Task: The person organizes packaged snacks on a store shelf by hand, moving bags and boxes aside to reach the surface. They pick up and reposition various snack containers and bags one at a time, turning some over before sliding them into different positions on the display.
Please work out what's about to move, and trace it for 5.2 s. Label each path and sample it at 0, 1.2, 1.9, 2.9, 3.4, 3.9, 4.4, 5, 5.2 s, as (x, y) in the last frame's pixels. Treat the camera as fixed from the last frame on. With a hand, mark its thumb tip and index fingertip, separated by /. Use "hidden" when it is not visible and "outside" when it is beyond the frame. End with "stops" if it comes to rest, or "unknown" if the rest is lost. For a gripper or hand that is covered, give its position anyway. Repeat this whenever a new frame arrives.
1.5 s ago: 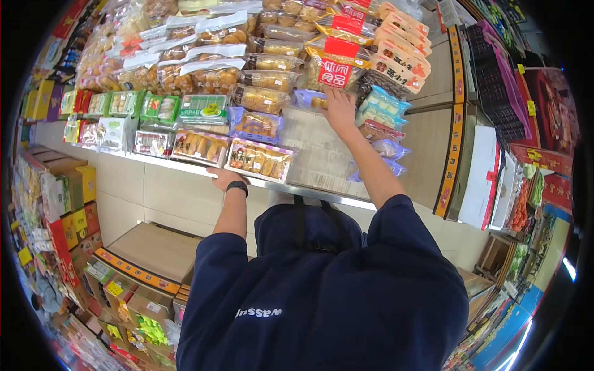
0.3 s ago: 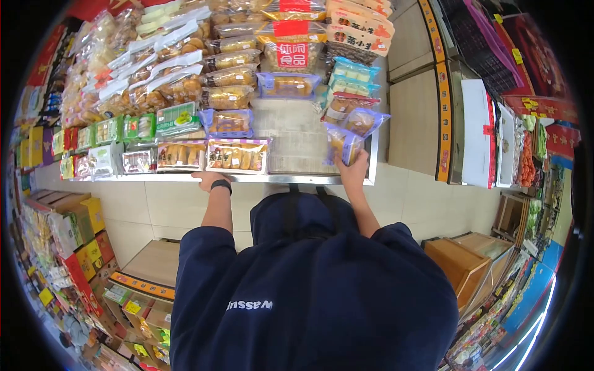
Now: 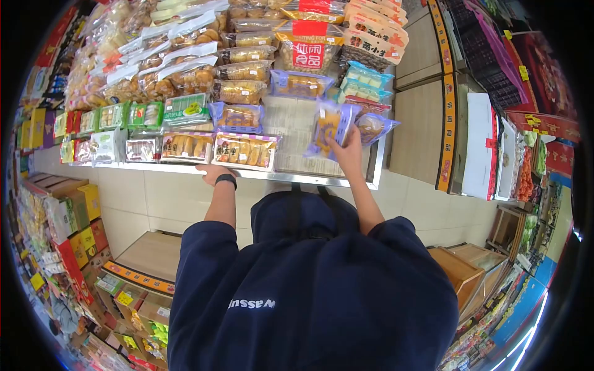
purple-edged pastry bag: (331, 130) (300, 106) (299, 100) stops
purple-edged pastry bag: (374, 127) (374, 127) (374, 127) (372, 127) (339, 137) (296, 117) stops
right hand: (329, 136)/(341, 125) (303, 111)/(298, 113) (300, 107)/(293, 113) (352, 132)/(385, 131) (330, 138)/(345, 132) (292, 112)/(289, 117) (299, 113)/(293, 118) (368, 120)/(386, 111) (356, 122)/(368, 111)

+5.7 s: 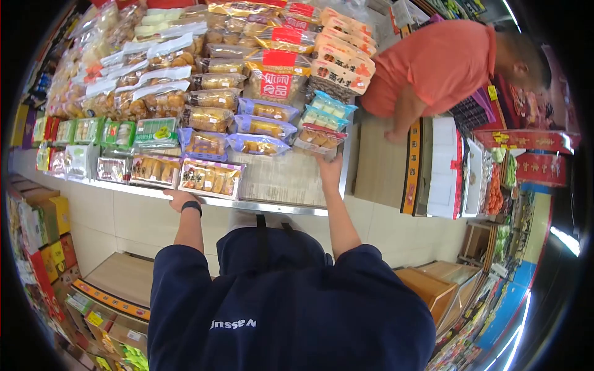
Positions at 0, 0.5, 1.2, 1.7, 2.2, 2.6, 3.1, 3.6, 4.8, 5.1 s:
white tray pack of pastries: (212, 178) (208, 177) (307, 180) (309, 171) (311, 170) (311, 170) hidden hidden hidden hidden
white tray pack of pastries: hidden hidden (211, 178) (211, 178) (210, 178) (243, 180) (315, 171) (312, 169) hidden hidden
magenta tray pack of pastries: hidden hidden hidden hidden hidden (213, 178) (213, 178) (213, 178) (320, 175) (316, 171)
right hand: (315, 154)/(331, 148) (219, 197)/(213, 165) (313, 194)/(310, 166) (316, 183)/(313, 159) (221, 185)/(210, 169) (253, 189)/(244, 169) (327, 184)/(320, 162) (260, 198)/(257, 176) (349, 176)/(345, 174) (343, 171)/(346, 172)

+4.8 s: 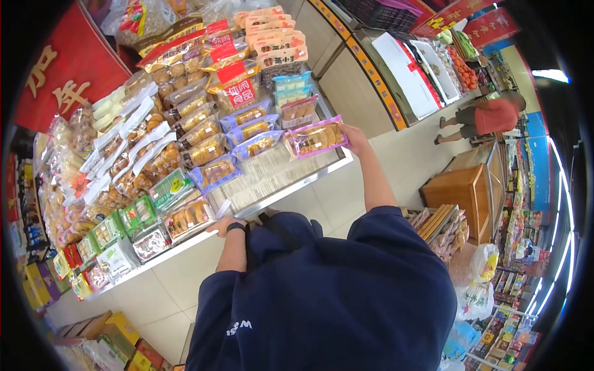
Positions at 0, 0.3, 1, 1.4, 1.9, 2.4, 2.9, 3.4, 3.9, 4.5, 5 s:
white tray pack of pastries: (188, 217) (188, 217) (188, 219) (194, 211) (220, 200) (271, 174) (312, 131) stops
white tray pack of pastries: hidden hidden hidden hidden (190, 221) (190, 221) (190, 221) (190, 221) (196, 220) (210, 203) (235, 184)
left hand: (204, 230)/(222, 222) (205, 228)/(215, 228) (183, 239)/(168, 236) (185, 229)/(172, 220) (216, 218)/(203, 189) (247, 179)/(249, 177) (310, 151)/(306, 142) (244, 198)/(240, 192) (187, 222)/(171, 228) (198, 217)/(176, 195) (220, 183)/(217, 176)
right hand: (339, 124)/(334, 125) (331, 125)/(334, 124) (248, 186)/(246, 181) (202, 209)/(207, 197) (214, 202)/(211, 191) (313, 156)/(311, 153) (334, 125)/(336, 124) (306, 156)/(310, 149) (209, 219)/(209, 212) (208, 205)/(206, 190) (270, 158)/(268, 153)

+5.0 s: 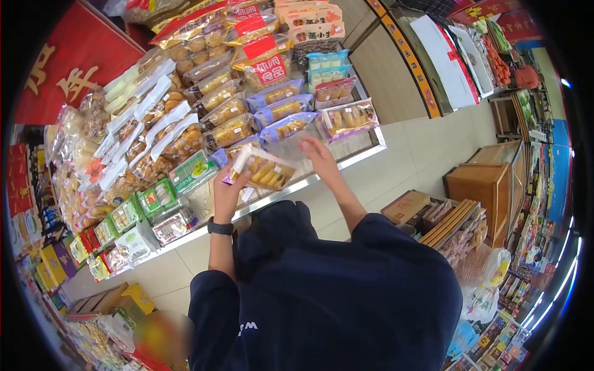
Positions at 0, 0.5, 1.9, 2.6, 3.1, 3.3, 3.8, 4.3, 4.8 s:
purple-edged pastry bag: (237, 151) (237, 151) (237, 151) (237, 151) (237, 151) (237, 151) (241, 154) (247, 156) (251, 161)
white tray pack of pastries: (263, 169) (295, 158) (294, 150) (294, 153) (294, 153) (294, 153) (294, 153) (302, 165) (301, 164)
green-label clear cake box: (192, 170) (192, 170) (190, 171) (191, 173) (251, 186) stops
left hand: (248, 172)/(245, 164) (284, 176)/(279, 177) (195, 191)/(184, 177) (188, 188)/(184, 179) (247, 199)/(245, 188) (251, 196)/(249, 184) (237, 174)/(234, 159) (237, 163)/(232, 147) (245, 172)/(241, 159)
right hand: (303, 145)/(300, 138) (316, 151)/(317, 149) (269, 184)/(274, 160) (271, 194)/(272, 185) (278, 191)/(277, 180) (280, 190)/(278, 179) (289, 169)/(287, 153) (305, 170)/(298, 152) (303, 171)/(299, 154)

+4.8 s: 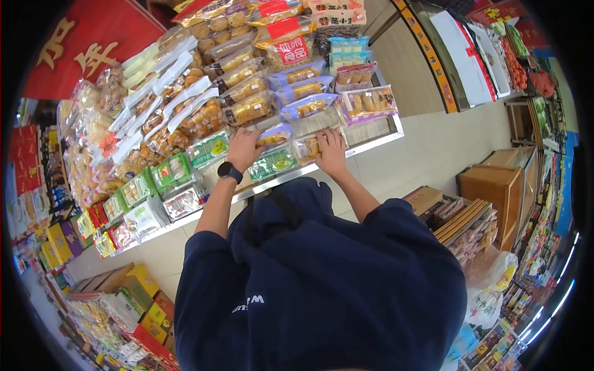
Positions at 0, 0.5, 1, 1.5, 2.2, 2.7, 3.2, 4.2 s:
purple-edged pastry bag: (269, 138) (321, 120) stops
green-label clear cake box: (209, 149) (209, 149) (209, 149) (209, 149) (222, 152) (273, 162) (271, 163) hidden
green-label clear cake box: hidden hidden hidden hidden (205, 149) (205, 149) (211, 148) (272, 164)
left hand: (263, 148)/(260, 135) (314, 128)/(316, 114) (303, 130)/(302, 125) (266, 144)/(258, 132) (216, 172)/(211, 158) (259, 177)/(259, 161) (210, 159)/(207, 143) (241, 163)/(234, 150)
right hand: (321, 152)/(318, 134) (321, 149)/(324, 131) (319, 135)/(336, 110) (317, 138)/(335, 116) (304, 175)/(311, 158) (293, 171)/(294, 157) stops

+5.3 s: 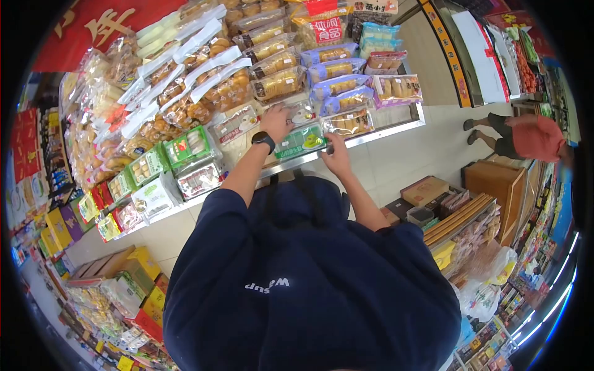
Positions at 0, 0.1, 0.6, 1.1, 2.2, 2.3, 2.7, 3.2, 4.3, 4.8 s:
maroon-label clear cake box: (234, 124) (234, 124) (239, 120) (291, 113) (284, 112) (284, 112) (284, 112) hidden hidden hidden
maroon-label clear cake box: (200, 180) (200, 180) (200, 180) (200, 180) (200, 179) (200, 179) (246, 139) (281, 114) stops
left hand: (291, 125)/(290, 112) (284, 125)/(281, 112) (234, 136)/(231, 121) (280, 127)/(281, 112) (204, 191)/(200, 178) (199, 196)/(196, 181) (239, 160)/(233, 143) (275, 133)/(270, 118) (271, 135)/(267, 117) (250, 150)/(245, 138)

